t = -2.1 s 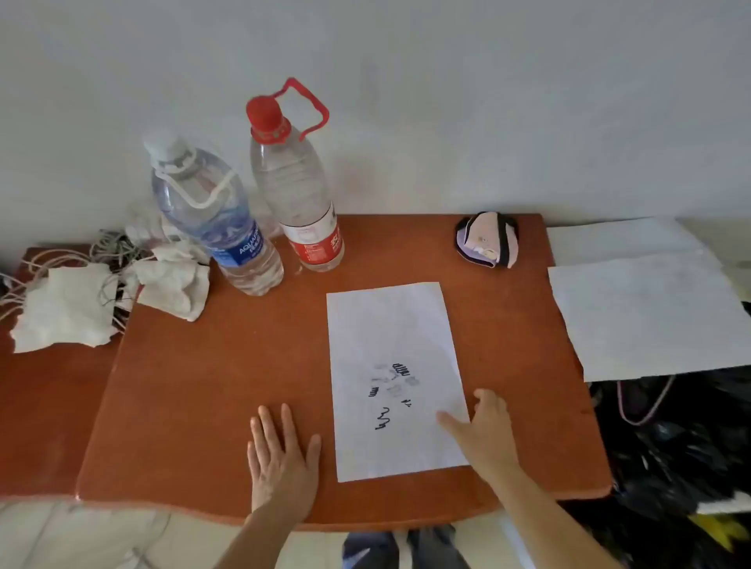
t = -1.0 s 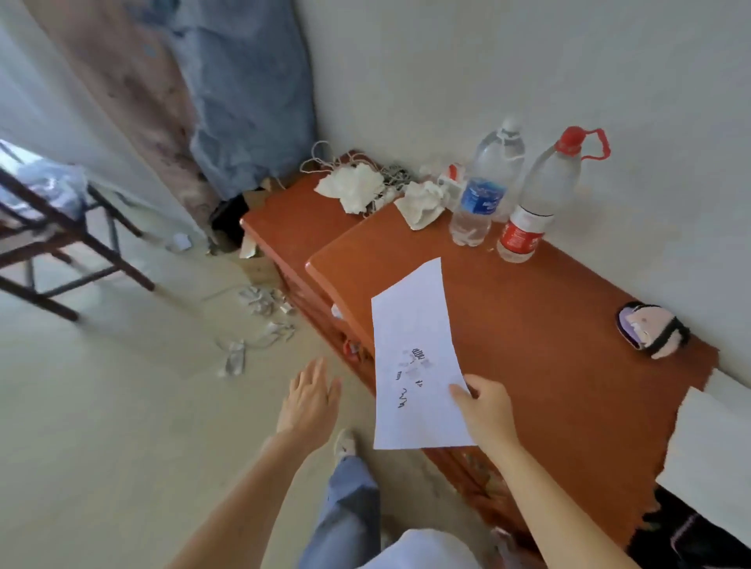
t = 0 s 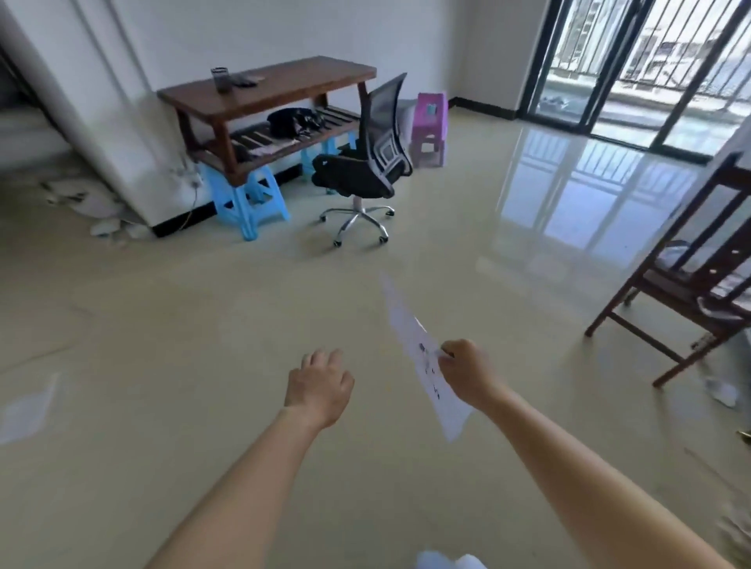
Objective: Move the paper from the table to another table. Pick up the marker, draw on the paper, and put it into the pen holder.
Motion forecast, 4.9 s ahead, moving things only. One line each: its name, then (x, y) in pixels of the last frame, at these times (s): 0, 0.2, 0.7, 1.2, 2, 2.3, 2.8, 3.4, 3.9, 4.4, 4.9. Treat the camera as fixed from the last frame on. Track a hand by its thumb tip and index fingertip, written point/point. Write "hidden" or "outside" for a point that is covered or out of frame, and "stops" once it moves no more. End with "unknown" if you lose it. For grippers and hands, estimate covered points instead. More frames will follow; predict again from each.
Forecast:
white paper sheet with scribbles: (422, 358) (358, 289) (288, 185) (269, 117) (287, 69) (285, 68) (285, 73) (281, 82) stops
left hand: (346, 369)/(338, 349) (299, 294)/(293, 283) (257, 172)/(252, 170) (243, 105)/(241, 103) (259, 72)/(256, 70) (262, 71)/(260, 71) (270, 67)/(267, 66) (273, 76)/(268, 74) (278, 81)/(271, 80) (273, 78)/(266, 76) (271, 78)/(266, 76)
right hand: (456, 361)/(459, 365) (389, 279)/(388, 282) (313, 164)/(314, 170) (287, 101)/(289, 105) (299, 62)/(298, 61) (296, 60)/(295, 61) (296, 64)/(295, 66) (290, 71)/(296, 76) (293, 75)/(299, 75) (270, 70)/(272, 71) (242, 78)/(248, 77)

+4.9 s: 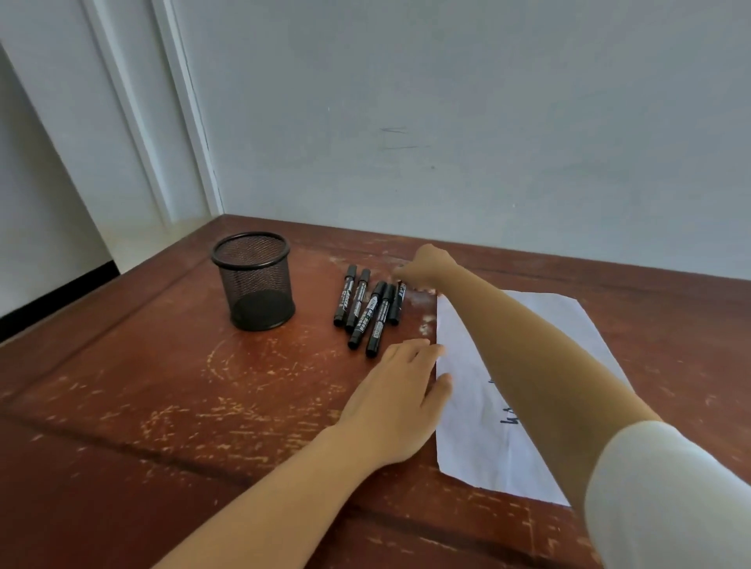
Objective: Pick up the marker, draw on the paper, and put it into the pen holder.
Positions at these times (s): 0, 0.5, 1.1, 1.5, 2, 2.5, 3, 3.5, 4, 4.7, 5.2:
black marker: (398, 299) (497, 305) (615, 351) (646, 340) (649, 322) (553, 291) (503, 275) (500, 279) (505, 276) (521, 265) (521, 285)
left hand: (450, 367)/(449, 335) (454, 351)/(447, 321) (581, 358)/(551, 370) (603, 352)/(605, 383) (614, 323)/(598, 388) (480, 343)/(484, 325) (463, 343)/(457, 310) (462, 339)/(463, 320) (461, 340)/(459, 308) (463, 331)/(452, 330) (456, 320)/(453, 311)
right hand: (397, 274)/(414, 283) (510, 270)/(513, 290) (591, 330)/(606, 350) (609, 308)/(638, 348) (620, 283)/(652, 321) (523, 290)/(522, 297) (485, 272)/(490, 290) (483, 277)/(489, 293) (488, 277)/(497, 291) (499, 265)/(504, 270) (521, 269)/(518, 285)

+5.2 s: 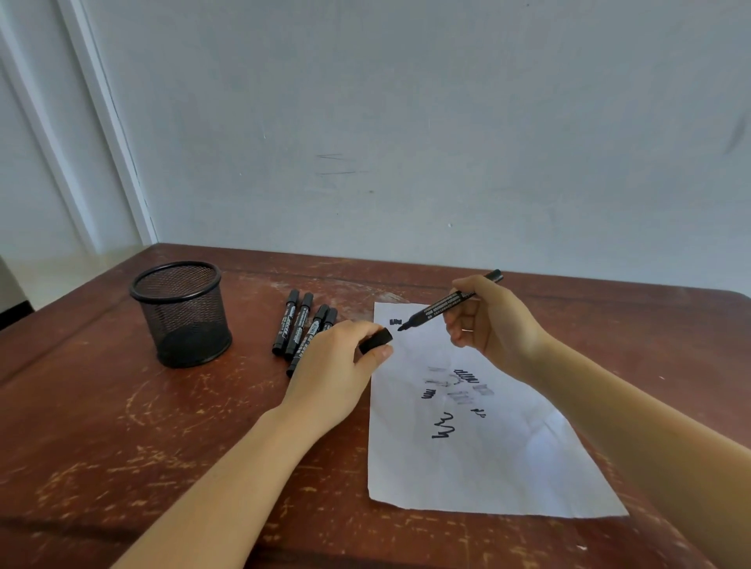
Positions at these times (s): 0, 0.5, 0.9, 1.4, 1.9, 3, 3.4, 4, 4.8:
black marker: (451, 302) (423, 320) (420, 321) (416, 317) (384, 323) (181, 298) (183, 298) stops
black marker: (326, 323) (326, 323) (326, 323) (326, 323) (326, 323) (326, 323) (326, 323) (322, 353) (463, 336)
left hand: (392, 340)/(390, 331) (396, 342)/(390, 311) (394, 337)/(396, 328) (390, 327)/(389, 328) (356, 299)/(361, 303) (169, 348)/(159, 323) (175, 350)/(160, 322) (277, 361)/(278, 356) (436, 354)/(416, 373)
right hand: (450, 286)/(448, 302) (429, 302)/(429, 316) (427, 307)/(427, 316) (421, 304)/(420, 316) (396, 334)/(401, 339) (162, 287)/(199, 278) (172, 266)/(213, 279) (319, 335)/(340, 341) (468, 314)/(468, 325)

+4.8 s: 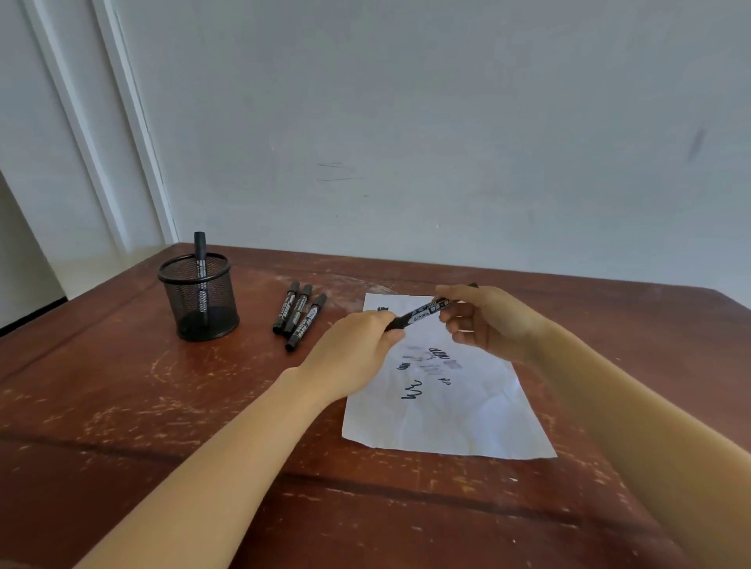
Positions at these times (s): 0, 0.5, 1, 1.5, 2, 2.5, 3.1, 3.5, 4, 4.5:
black marker: (425, 311) (448, 316) (481, 289) (430, 284) (426, 290) (427, 290) (430, 288) (432, 287) (442, 283) (445, 277)
left hand: (405, 327)/(388, 343) (432, 325)/(422, 342) (398, 328)/(403, 336) (374, 337)/(381, 319) (373, 332)/(380, 317) (373, 332)/(380, 315) (372, 338)/(381, 319) (372, 338)/(380, 317) (373, 341)/(379, 314) (371, 308)/(374, 293)
right hand: (433, 295)/(432, 304) (435, 301)/(464, 310) (470, 275)/(465, 285) (418, 281)/(422, 292) (417, 286)/(423, 302) (420, 285)/(423, 298) (423, 285)/(427, 297) (425, 286)/(429, 294) (433, 281)/(434, 288) (445, 267)/(440, 277)

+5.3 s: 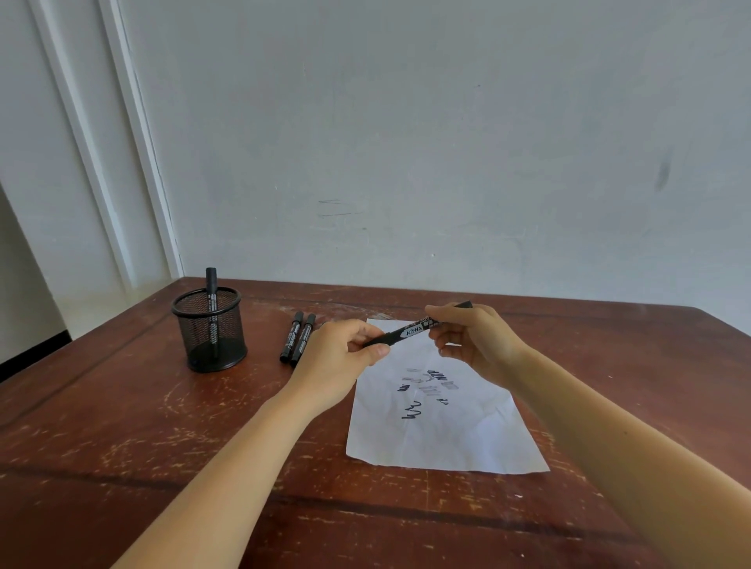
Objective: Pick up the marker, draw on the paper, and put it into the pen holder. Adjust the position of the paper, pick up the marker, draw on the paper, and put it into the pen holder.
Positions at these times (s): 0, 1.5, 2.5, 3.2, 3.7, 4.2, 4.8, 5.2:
white paper sheet with scribbles: (434, 391) (434, 391) (434, 391) (434, 389) (430, 416) (409, 493) (398, 483) (398, 483)
black marker: (415, 327) (298, 282) (212, 314) (219, 311) stops
black marker: (311, 351) (311, 351) (311, 351) (311, 351) (311, 351) (311, 351) (316, 352) (393, 318)
left hand: (384, 343)/(387, 331) (233, 375)/(235, 359) (207, 393)/(209, 378) (386, 458)/(397, 398) (375, 461)/(376, 459) (342, 525)/(312, 528) (299, 392)/(300, 381) (374, 428)/(354, 383)
right hand: (424, 312)/(427, 321) (292, 292)/(298, 292) (183, 305)/(213, 299) (420, 379)/(426, 370) (412, 410)/(416, 396) (363, 418)/(365, 401) (327, 336)/(316, 338) (382, 337)/(389, 338)

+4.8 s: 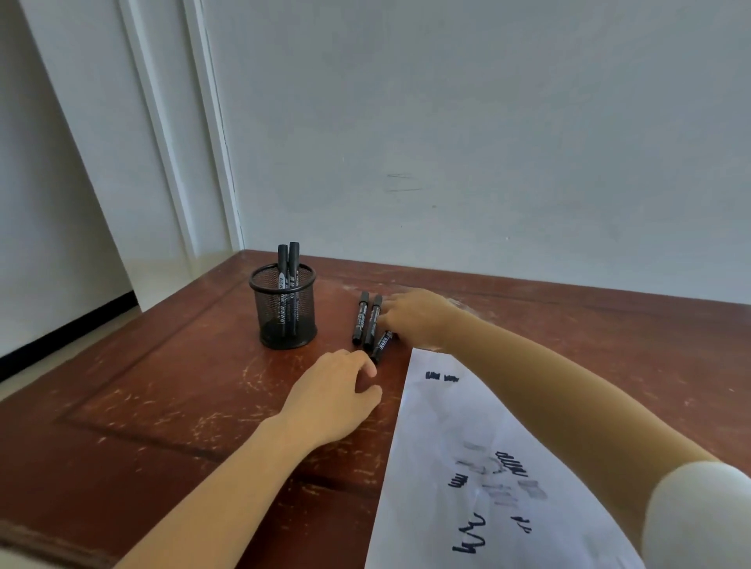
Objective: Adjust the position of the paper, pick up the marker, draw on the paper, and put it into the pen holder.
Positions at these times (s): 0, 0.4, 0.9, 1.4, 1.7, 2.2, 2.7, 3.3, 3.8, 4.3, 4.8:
black marker: (386, 337) (487, 309) (520, 391) (524, 395) (532, 386) (545, 389) (526, 359) (515, 355) (518, 353) (524, 354) (527, 350)
left hand: (382, 381)/(380, 367) (474, 429)/(441, 376) (488, 409)/(466, 419) (501, 410)/(497, 428) (515, 398)/(496, 413) (534, 397)/(509, 418) (452, 416)/(443, 383) (450, 416)/(456, 398) (445, 410)/(448, 398) stops
right hand: (399, 320)/(386, 322) (472, 328)/(481, 330) (502, 370)/(507, 397) (511, 375)/(525, 398) (510, 364)/(526, 388) (520, 371)/(555, 389) (507, 344)/(506, 358) (499, 351)/(508, 366) (502, 352)/(512, 362) (509, 353)/(524, 363) (514, 351)/(530, 357)

